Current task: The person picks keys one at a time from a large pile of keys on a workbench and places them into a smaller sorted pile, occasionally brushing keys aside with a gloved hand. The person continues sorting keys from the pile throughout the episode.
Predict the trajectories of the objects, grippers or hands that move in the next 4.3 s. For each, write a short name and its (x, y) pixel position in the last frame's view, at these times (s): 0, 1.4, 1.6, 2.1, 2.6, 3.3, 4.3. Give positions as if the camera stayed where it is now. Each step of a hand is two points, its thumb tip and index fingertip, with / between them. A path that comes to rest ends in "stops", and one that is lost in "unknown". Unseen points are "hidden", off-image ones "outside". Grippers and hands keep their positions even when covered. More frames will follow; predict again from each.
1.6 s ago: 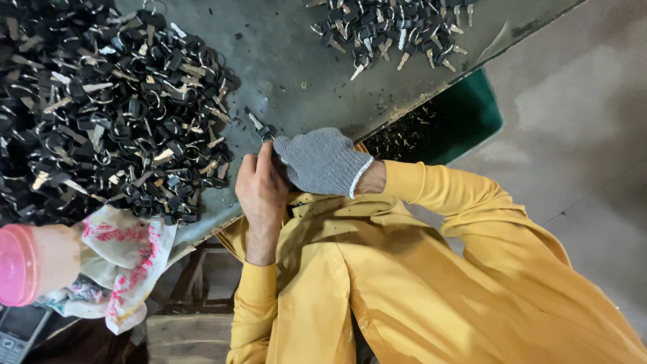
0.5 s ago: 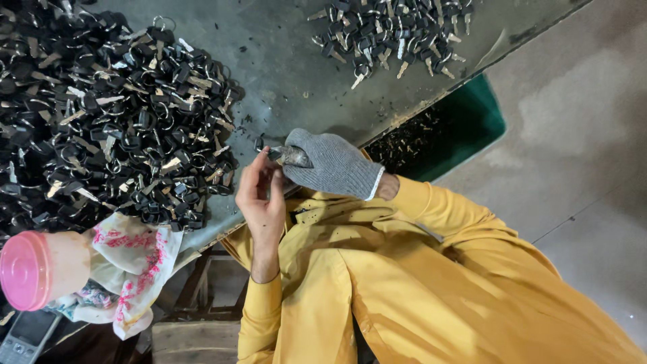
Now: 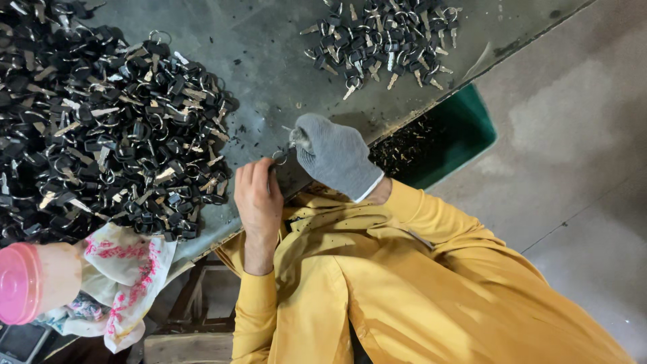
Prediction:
small knife with wrapped handle: (298, 139) (284, 178) (284, 178) (285, 178) (291, 145) (284, 161) (284, 164)
plastic jar with pink lid: (36, 280) (36, 280) (36, 280) (36, 280) (36, 280) (36, 280) outside
white cloth with pink floral print: (119, 281) (119, 281) (119, 281) (119, 281) (119, 281) (90, 287) (51, 295)
pair of black-headed keys on a ring: (276, 160) (270, 157) (269, 169) (271, 172) (289, 116) stops
left hand: (273, 169)/(268, 158) (270, 175)/(261, 155) (269, 174)/(262, 154) (272, 172)/(262, 148) (173, 233)/(127, 243) outside outside
right hand: (289, 151)/(294, 132) (279, 187)/(285, 172) (276, 187)/(282, 172) (268, 186)/(280, 168) (284, 153)/(281, 130) (268, 172)/(263, 144) (262, 175)/(258, 144)

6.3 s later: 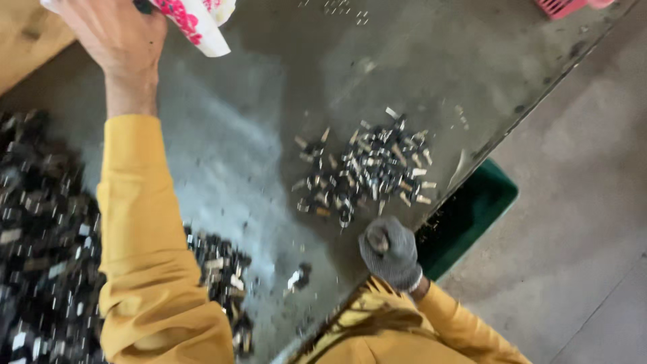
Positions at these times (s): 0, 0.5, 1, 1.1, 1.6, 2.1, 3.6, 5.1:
small knife with wrapped handle: (378, 241) (372, 214) (383, 236) (387, 243) (305, 327) (333, 333) hidden (314, 353)
pair of black-headed keys on a ring: hidden hidden hidden hidden hidden outside (290, 351) outside
right hand: (353, 228)/(366, 219) (348, 193)/(359, 187) (362, 225)/(373, 220) (364, 231)/(376, 226) (304, 336)/(299, 323) (319, 340)/(315, 312) outside/(310, 349) outside/(298, 343)

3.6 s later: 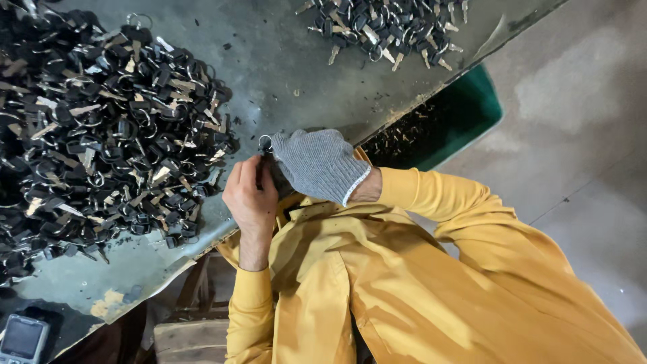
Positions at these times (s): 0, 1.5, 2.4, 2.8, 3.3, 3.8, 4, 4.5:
small knife with wrapped handle: hidden (294, 140) (284, 163) (285, 163) (286, 162) (287, 161) (282, 161) (284, 165)
pair of black-headed keys on a ring: (264, 150) (276, 160) (272, 146) (275, 142) (275, 146) stops
left hand: (263, 162)/(258, 155) (272, 175)/(269, 155) (267, 166)/(261, 159) (269, 169)/(265, 157) stops
right hand: (278, 167)/(286, 150) (276, 167)/(277, 130) (294, 166)/(294, 149) (287, 168)/(289, 152) (291, 173)/(295, 157) (291, 169)/(296, 154) (285, 166)/(292, 152) (292, 174)/(296, 162)

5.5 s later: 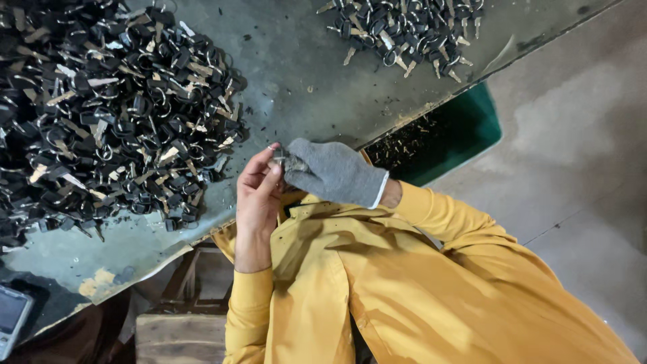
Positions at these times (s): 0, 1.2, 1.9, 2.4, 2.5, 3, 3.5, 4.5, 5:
small knife with wrapped handle: (293, 163) (284, 143) (283, 156) stops
pair of black-headed keys on a ring: (277, 158) (330, 88) stops
left hand: (280, 160)/(274, 138) (265, 149)/(264, 132) (268, 156)/(260, 146) (267, 164)/(262, 157) (266, 164)/(261, 155) (265, 166)/(259, 158) (265, 170)/(262, 158) (264, 160)/(254, 139) (265, 166)/(260, 148)
right hand: (286, 172)/(292, 156) (277, 154)/(278, 126) (284, 164)/(293, 150) (285, 167)/(292, 153) (288, 167)/(295, 152) (283, 162)/(294, 149) (280, 163)/(285, 151) (274, 173)/(282, 154) (277, 174)/(282, 160)

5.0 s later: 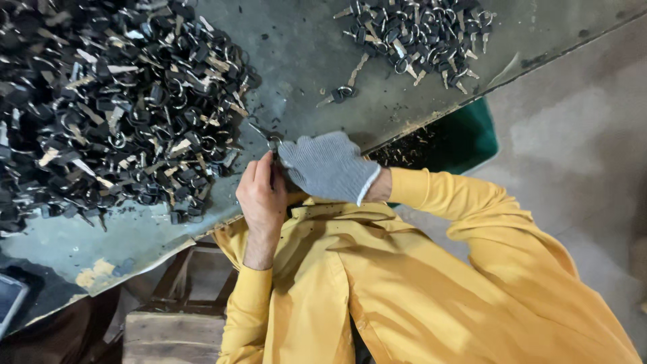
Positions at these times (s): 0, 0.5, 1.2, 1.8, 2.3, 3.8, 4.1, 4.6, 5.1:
small knife with wrapped handle: (291, 156) (293, 156) (292, 153) hidden hidden (277, 159) hidden hidden hidden
pair of black-headed keys on a ring: (272, 144) (275, 139) (277, 146) (272, 150) (273, 150) (305, 91) stops
left hand: (275, 164)/(271, 146) (280, 166)/(276, 145) (276, 161)/(267, 154) (270, 166)/(266, 159) (272, 166)/(266, 157) (266, 161)/(256, 155) (265, 162)/(261, 157) (266, 164)/(262, 154) (264, 165)/(260, 147)
right hand: (286, 172)/(291, 159) (291, 165)/(302, 149) (292, 161)/(297, 146) (286, 163)/(289, 150) (284, 165)/(288, 152) (284, 166)/(288, 153) (283, 170)/(288, 156) (283, 165)/(287, 152) (285, 173)/(287, 159)

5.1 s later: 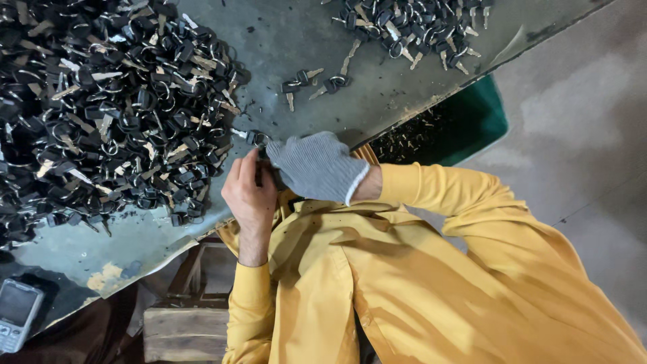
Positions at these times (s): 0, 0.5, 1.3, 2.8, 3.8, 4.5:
pair of black-headed keys on a ring: (258, 142) (258, 146) (262, 143) (273, 142) (271, 136) (267, 144)
right hand: (281, 168)/(283, 154) (286, 159)/(295, 144) (280, 156)/(285, 142) (280, 158)/(288, 140) (282, 164)/(287, 150) (282, 166)/(285, 151)

